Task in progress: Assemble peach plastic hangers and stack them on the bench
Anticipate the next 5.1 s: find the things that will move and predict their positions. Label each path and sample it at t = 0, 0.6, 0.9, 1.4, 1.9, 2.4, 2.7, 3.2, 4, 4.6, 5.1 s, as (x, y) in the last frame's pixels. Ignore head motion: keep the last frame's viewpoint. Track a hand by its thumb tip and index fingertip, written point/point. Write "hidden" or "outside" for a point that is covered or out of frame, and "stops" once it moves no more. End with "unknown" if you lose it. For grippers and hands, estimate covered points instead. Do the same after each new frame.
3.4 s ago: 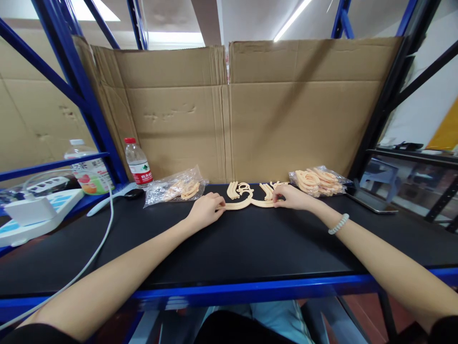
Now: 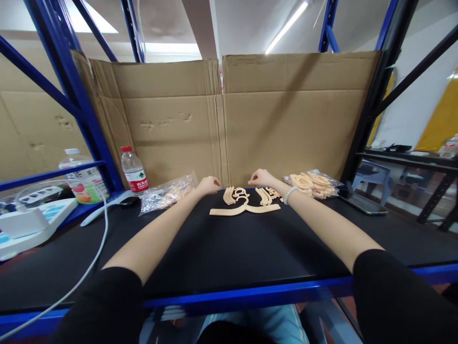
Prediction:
peach hanger arm: (225, 197) (220, 196) (217, 195) (226, 196) (225, 205) (229, 211) stops
peach hanger hook: (240, 190) (243, 187) (246, 169) (260, 179) (259, 193) (257, 199) (257, 200) stops
left hand: (219, 190)/(220, 189) (225, 191)/(223, 190) (223, 191)/(220, 189) (230, 193)/(228, 189) (230, 203)/(226, 202) (243, 219)/(235, 212) (243, 221)/(235, 216) stops
right hand: (250, 184)/(251, 185) (247, 190)/(248, 189) (250, 175)/(252, 178) (260, 194)/(257, 194) (253, 209)/(254, 211) (251, 216)/(253, 217) (251, 216)/(252, 216) (252, 216)/(253, 216) (252, 218)/(255, 219) stops

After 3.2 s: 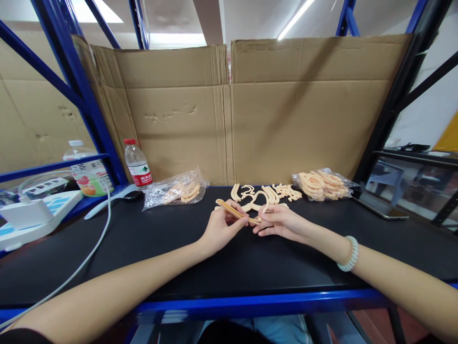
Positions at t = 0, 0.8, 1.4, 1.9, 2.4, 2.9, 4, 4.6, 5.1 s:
peach hanger arm: (237, 213) (237, 212) (237, 213) (238, 213) (237, 210) (235, 209) (224, 210) stops
peach hanger hook: (266, 200) (265, 201) (264, 201) (264, 202) (266, 201) (266, 200) (250, 210) stops
peach hanger arm: (268, 194) (268, 194) (268, 194) (268, 194) (268, 194) (268, 194) (267, 191) (268, 189) (265, 184)
right hand: (260, 216)/(260, 215) (260, 218)/(263, 218) (259, 219)/(262, 220) (258, 220)/(262, 221) (256, 220)/(261, 219) (259, 214)/(259, 219) (268, 201)/(264, 199) (267, 199)/(266, 203) (269, 186)/(266, 187)

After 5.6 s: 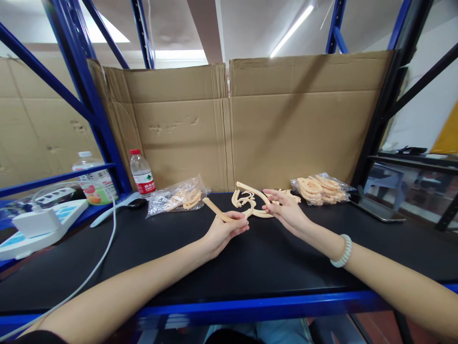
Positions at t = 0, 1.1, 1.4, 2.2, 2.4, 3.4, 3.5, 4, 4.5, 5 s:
peach hanger arm: (222, 216) (225, 217) (226, 218) (223, 218) (222, 218) (219, 217) (220, 216) (228, 207) (235, 222) (235, 222)
peach hanger hook: (248, 213) (243, 212) (242, 215) (241, 212) (240, 209) (238, 205) (239, 203) (248, 200) (254, 210) (253, 208)
peach hanger arm: (257, 193) (263, 203) (263, 206) (263, 206) (263, 205) (264, 209) (263, 209) (272, 207) (274, 218) (274, 220)
left hand: (250, 221)/(245, 219) (250, 230)/(247, 225) (250, 233)/(248, 227) (250, 230)/(246, 225) (250, 229)/(246, 226) (249, 222)/(247, 218) (249, 221)/(246, 217) (234, 206)/(232, 204) (226, 222)/(225, 221) (224, 219)/(224, 220)
right hand: (266, 207)/(265, 192) (255, 220)/(253, 217) (255, 222)/(253, 220) (254, 223)/(253, 219) (253, 223)/(252, 219) (251, 223)/(248, 217) (250, 223)/(249, 217) (276, 208)/(279, 204) (281, 220)/(285, 216) (280, 220)/(283, 218)

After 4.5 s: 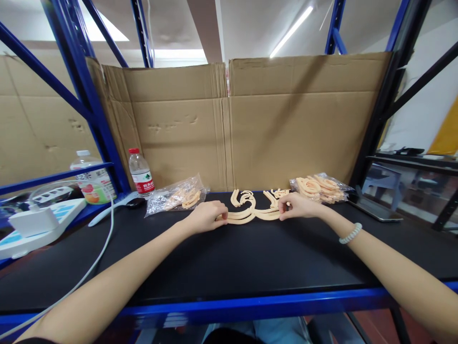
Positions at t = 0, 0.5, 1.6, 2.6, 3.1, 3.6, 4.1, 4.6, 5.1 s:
peach hanger arm: (233, 199) (233, 199) (233, 199) (231, 198) (226, 193) (232, 207) (229, 213) (230, 217) (232, 222)
peach hanger hook: (246, 198) (246, 198) (246, 198) (247, 193) (257, 183) (261, 191) (266, 199) (259, 202) (258, 207)
left hand: (225, 221)/(224, 220) (223, 219)/(223, 220) (240, 228)/(242, 211) (233, 196)/(230, 194) (231, 195)/(230, 196) (242, 207)/(236, 208) (248, 224)/(240, 216) (250, 228)/(243, 222) (252, 232)/(246, 229)
right hand: (279, 219)/(283, 216) (279, 220)/(281, 217) (261, 226)/(255, 210) (254, 198)/(251, 198) (261, 188)/(259, 187) (262, 208)/(265, 192) (254, 218)/(255, 216) (251, 219)/(252, 222) (250, 225)/(253, 226)

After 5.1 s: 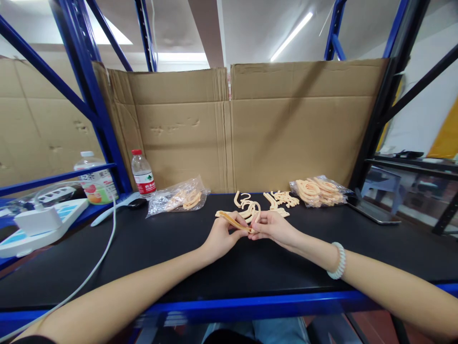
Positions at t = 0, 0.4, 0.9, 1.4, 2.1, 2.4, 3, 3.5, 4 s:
peach hanger arm: (233, 222) (232, 217) (226, 219) stops
peach hanger hook: (258, 208) (260, 208) (258, 208) (249, 214) (248, 213) (248, 213) (250, 209) (249, 212) (245, 214)
peach hanger arm: (270, 200) (270, 200) (270, 200) (269, 199) (266, 196) (272, 180) (254, 196) (266, 205) (263, 208)
left hand: (253, 232)/(246, 229) (254, 230)/(245, 225) (251, 228)/(239, 226) (249, 224)/(245, 219) (248, 224)/(245, 219) (247, 224)/(245, 219) (249, 223)/(245, 218) (251, 228)/(247, 224) (250, 232)/(246, 227)
right hand: (250, 225)/(253, 227) (249, 223)/(254, 224) (247, 223)/(251, 224) (271, 205)/(267, 205) (268, 204)/(267, 206) (274, 176)/(272, 178) (264, 204)/(264, 203) (256, 222)/(254, 218) (254, 228)/(253, 222)

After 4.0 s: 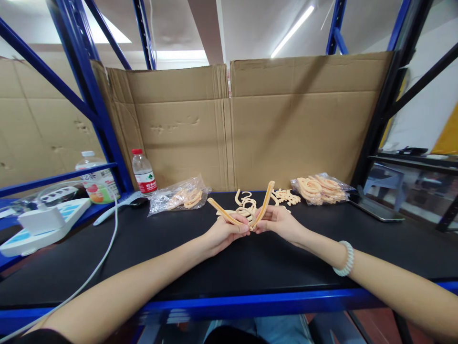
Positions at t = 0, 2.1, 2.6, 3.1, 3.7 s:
peach hanger arm: (227, 216) (238, 221) (238, 221) (248, 215) (237, 220)
peach hanger hook: (245, 212) (259, 193) (260, 191) (261, 190) (255, 191)
peach hanger arm: (264, 206) (278, 198) (279, 196) (282, 198) (280, 204)
right hand: (255, 226)/(254, 220) (264, 206)/(265, 205) (265, 206)/(265, 206) (265, 205)/(269, 204) (264, 206)/(269, 207)

